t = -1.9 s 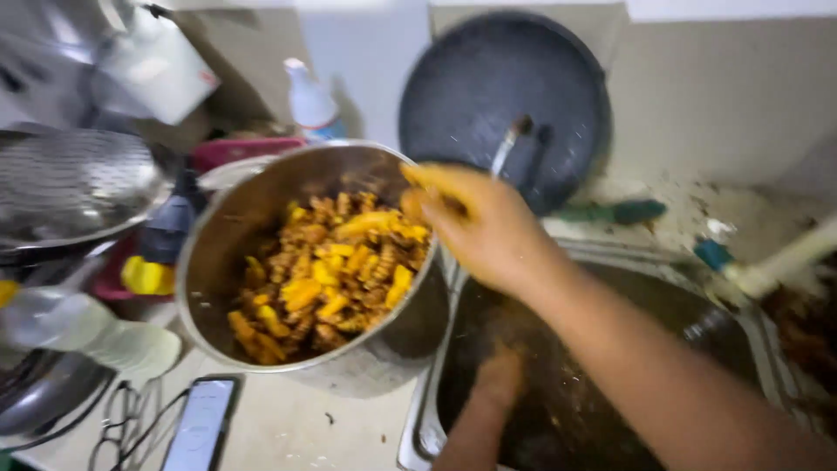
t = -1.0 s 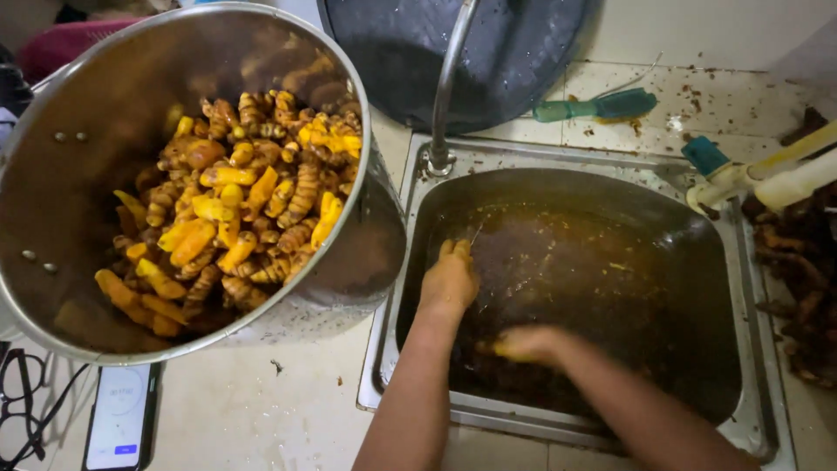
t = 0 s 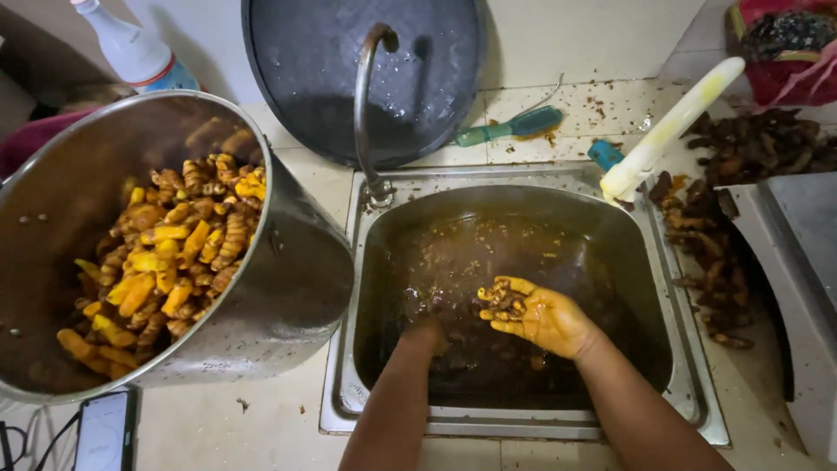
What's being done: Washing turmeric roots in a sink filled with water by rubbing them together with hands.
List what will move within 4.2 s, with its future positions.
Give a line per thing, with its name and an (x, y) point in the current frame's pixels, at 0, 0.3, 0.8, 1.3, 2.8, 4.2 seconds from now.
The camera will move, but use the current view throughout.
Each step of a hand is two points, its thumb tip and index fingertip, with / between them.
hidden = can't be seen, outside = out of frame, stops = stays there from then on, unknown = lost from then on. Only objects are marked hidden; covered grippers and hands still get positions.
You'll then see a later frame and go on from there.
small knife with dark handle: (446, 296) (452, 304) (455, 322) (459, 325) (448, 327) (439, 339)
small knobby turmeric root: (505, 302) (507, 302) (498, 314) (489, 316) (510, 304) (512, 311)
left hand: (442, 340)/(439, 320) (465, 319)/(464, 314) (480, 304)/(479, 301) (483, 300)/(484, 303) (506, 307)/(482, 306) (508, 312)/(500, 293)
right hand: (526, 301)/(497, 280) (516, 297)/(503, 276) (505, 307)/(495, 295) (498, 309)/(494, 305) (510, 297)/(503, 294) (511, 291)/(506, 289)

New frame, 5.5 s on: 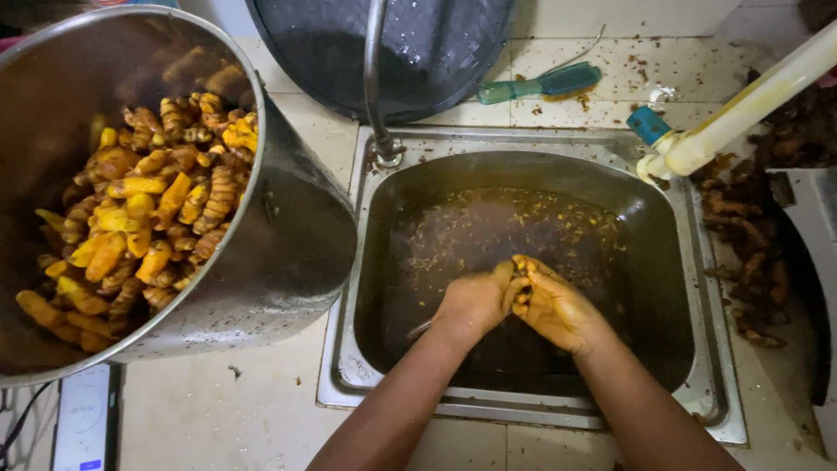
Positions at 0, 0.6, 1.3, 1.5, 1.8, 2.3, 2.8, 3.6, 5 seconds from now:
right hand: (527, 266)/(517, 258) (525, 275)/(513, 263) (520, 272)/(513, 266) (520, 269)/(514, 265) (522, 273)/(508, 257) (521, 273)/(511, 265) (527, 274)/(516, 262) (531, 274)/(522, 268) (529, 275)/(523, 274)

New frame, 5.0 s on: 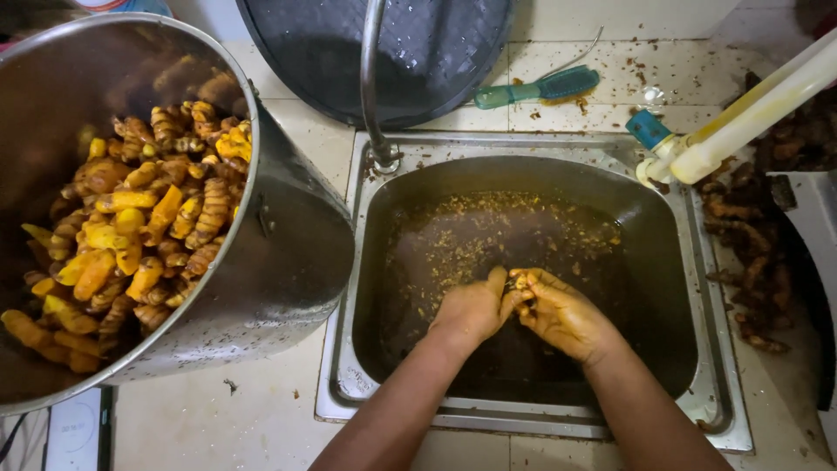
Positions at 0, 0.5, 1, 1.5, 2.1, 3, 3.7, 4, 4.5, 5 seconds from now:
left hand: (518, 295)/(502, 280) (522, 292)/(514, 282) (521, 297)/(507, 288) (519, 292)/(505, 285) (520, 294)/(503, 290) (519, 300)/(499, 291) (516, 298)/(501, 294) (518, 297)/(497, 285) (527, 301)/(508, 297) (520, 301)/(500, 293)

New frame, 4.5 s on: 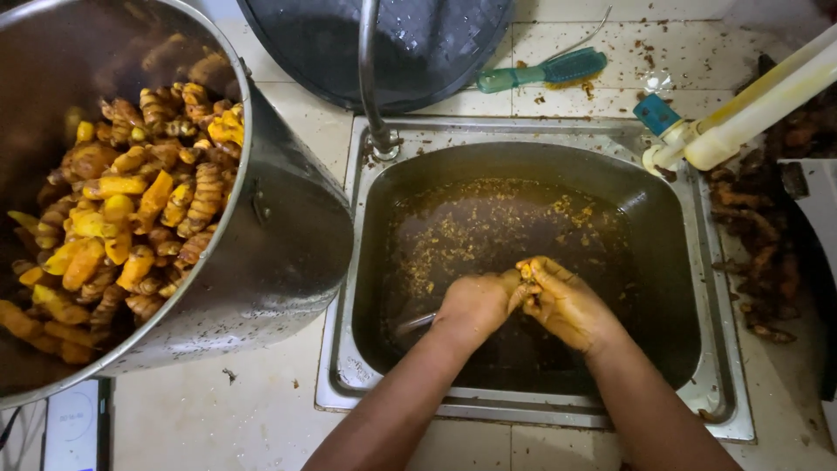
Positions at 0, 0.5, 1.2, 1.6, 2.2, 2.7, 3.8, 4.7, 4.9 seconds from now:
small knobby turmeric root: (528, 275) (526, 277) (526, 275) (524, 271) (524, 268) (525, 270) (524, 270) (520, 260) (519, 261)
left hand: (528, 290)/(510, 287) (522, 290)/(501, 282) (520, 288)/(502, 272) (522, 287)/(503, 284) (530, 298)/(502, 279) (527, 288)/(505, 291) (523, 286)/(504, 281) (501, 279)/(499, 260) (504, 286)/(505, 254)
right hand: (532, 266)/(523, 268) (528, 270)/(521, 270) (528, 271)/(523, 271) (531, 268)/(524, 265) (533, 266)/(520, 260) (530, 266)/(521, 264) (531, 263)/(528, 267) (522, 266)/(515, 250) (524, 268)/(517, 252)

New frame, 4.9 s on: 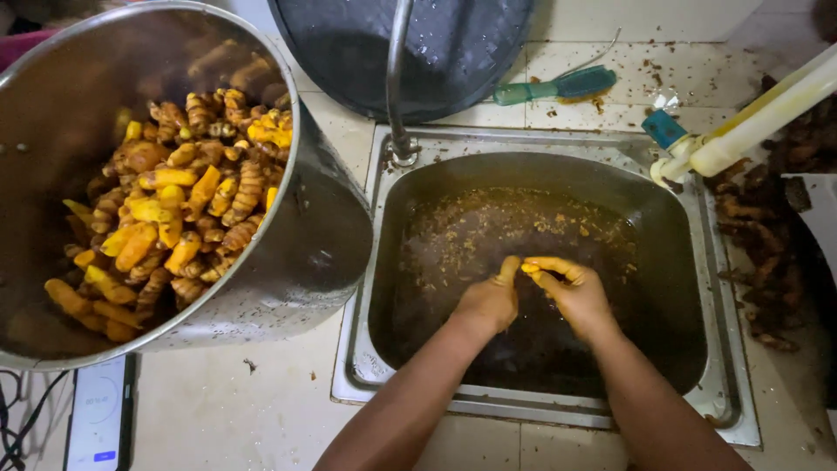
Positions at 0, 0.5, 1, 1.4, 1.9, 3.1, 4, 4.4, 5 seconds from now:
small knobby turmeric root: (530, 268) (530, 262) (178, 154) hidden hidden hidden hidden hidden hidden
left hand: (514, 292)/(515, 261) (518, 285)/(518, 262) (459, 277)/(464, 274) (451, 233)/(452, 218) (441, 241)/(430, 207) (460, 256)/(445, 271) (545, 290)/(516, 282) (536, 288)/(518, 285) (544, 294)/(523, 284)
right hand: (534, 275)/(528, 260) (529, 273)/(526, 257) (226, 171)/(197, 18) (531, 215)/(512, 203) (520, 231)/(533, 216) (543, 267)/(534, 278) (540, 258)/(538, 269) (546, 257)/(541, 271) (541, 264)/(535, 277)

